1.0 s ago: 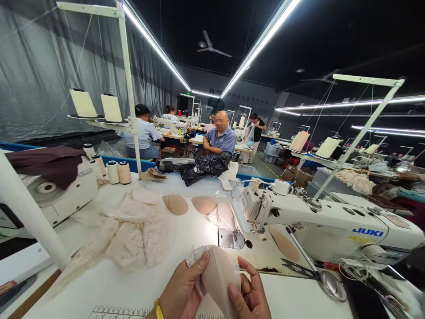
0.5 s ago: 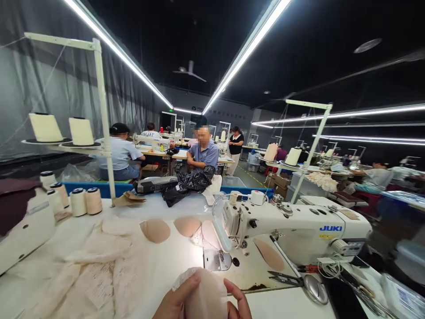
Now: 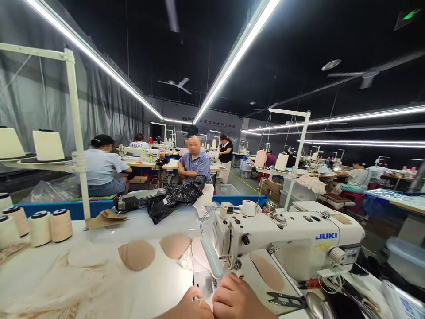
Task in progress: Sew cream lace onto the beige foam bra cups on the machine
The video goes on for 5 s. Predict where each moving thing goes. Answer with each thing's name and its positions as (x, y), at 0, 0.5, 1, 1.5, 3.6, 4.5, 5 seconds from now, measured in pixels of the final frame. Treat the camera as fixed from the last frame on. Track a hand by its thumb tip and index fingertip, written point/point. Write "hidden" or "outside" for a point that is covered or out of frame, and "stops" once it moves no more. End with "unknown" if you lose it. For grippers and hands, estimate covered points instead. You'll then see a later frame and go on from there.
beige foam bra cup covered with cream lace: (206, 306) outside (214, 314) outside (217, 312) (221, 294) (208, 280)
left hand: outside outside outside outside (205, 304)/(205, 315) (213, 297)/(220, 304) outside/(216, 313)
right hand: (210, 307)/outside (232, 296)/(218, 313) (230, 293)/(220, 303) (235, 295)/(220, 299) (238, 305)/(228, 317) (238, 282)/(228, 283) outside/(212, 293)

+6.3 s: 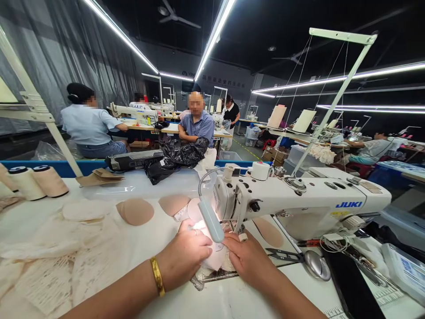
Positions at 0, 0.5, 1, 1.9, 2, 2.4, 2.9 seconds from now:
beige foam bra cup covered with cream lace: (211, 244) (211, 243) (210, 241) (203, 229) (202, 227) (196, 210) (185, 234)
left hand: (194, 256)/(203, 260) (196, 256)/(204, 261) (200, 258)/(206, 260) (203, 239)/(207, 247) (197, 223)/(205, 224) (189, 182)/(184, 191) (188, 271)/(197, 274)
right hand: (236, 248)/(220, 244) (236, 238)/(227, 239) (232, 249)/(225, 255) (227, 251)/(216, 254) (227, 251)/(217, 254) (225, 252)/(215, 252) (226, 250)/(216, 250)

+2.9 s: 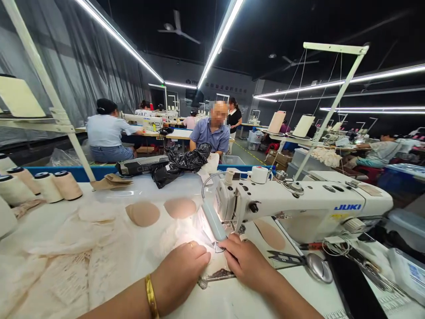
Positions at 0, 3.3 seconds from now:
black thread snips: (287, 259) (276, 260)
left hand: (192, 270)/(201, 274) (119, 273)/(137, 236)
right hand: (229, 252)/(219, 251) (283, 257)/(276, 259)

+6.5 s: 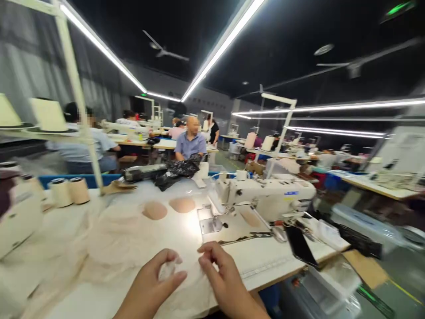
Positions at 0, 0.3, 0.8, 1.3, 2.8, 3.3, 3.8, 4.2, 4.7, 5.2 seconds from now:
beige foam bra cup: (154, 210) (154, 210) (154, 216) (157, 204) (207, 225) (192, 238) (206, 229) (208, 234) (212, 234) (213, 234)
cream lace piece: (189, 285) (188, 278) (194, 249) (195, 244) (212, 234) (188, 231) (195, 221) (195, 228) stops
left hand: (187, 269)/(178, 265) (191, 253)/(180, 265) (165, 213)/(163, 207) (160, 201)/(159, 202) unknown
right hand: (197, 263)/(194, 263) (204, 251)/(204, 262) (203, 227)/(206, 238) (204, 226)/(207, 234) (212, 233)/(213, 232) (203, 249)/(203, 250) (212, 236)/(213, 239) (223, 238)/(214, 243) (224, 239)/(217, 245) (224, 238)/(218, 242)

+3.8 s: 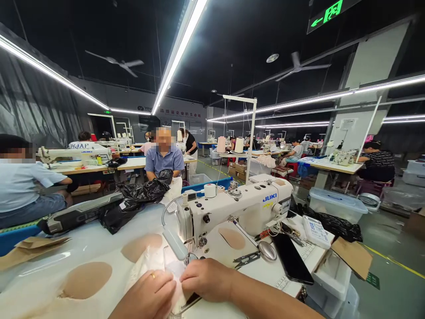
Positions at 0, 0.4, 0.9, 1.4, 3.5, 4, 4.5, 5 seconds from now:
beige foam bra cup: (174, 285) (175, 297) (180, 294) (181, 294) hidden hidden outside outside
cream lace piece: (158, 275) (155, 293) (158, 291) (159, 290) (136, 313) outside outside outside
left hand: (169, 295)/(170, 304) (174, 300)/(172, 313) (179, 301)/(179, 313) (178, 301)/(186, 303) unknown
right hand: (188, 287)/(190, 292) (201, 288)/(189, 303) (202, 289)/(193, 305) (203, 288)/(194, 299) (152, 318)/(161, 294) unknown

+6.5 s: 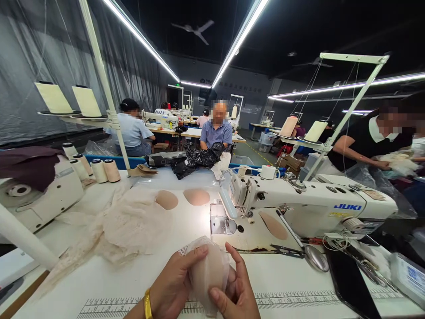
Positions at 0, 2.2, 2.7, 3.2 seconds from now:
beige foam bra cup: (209, 275) hidden (225, 245) (226, 244)
cream lace piece: (204, 261) hidden (220, 263) (222, 262)

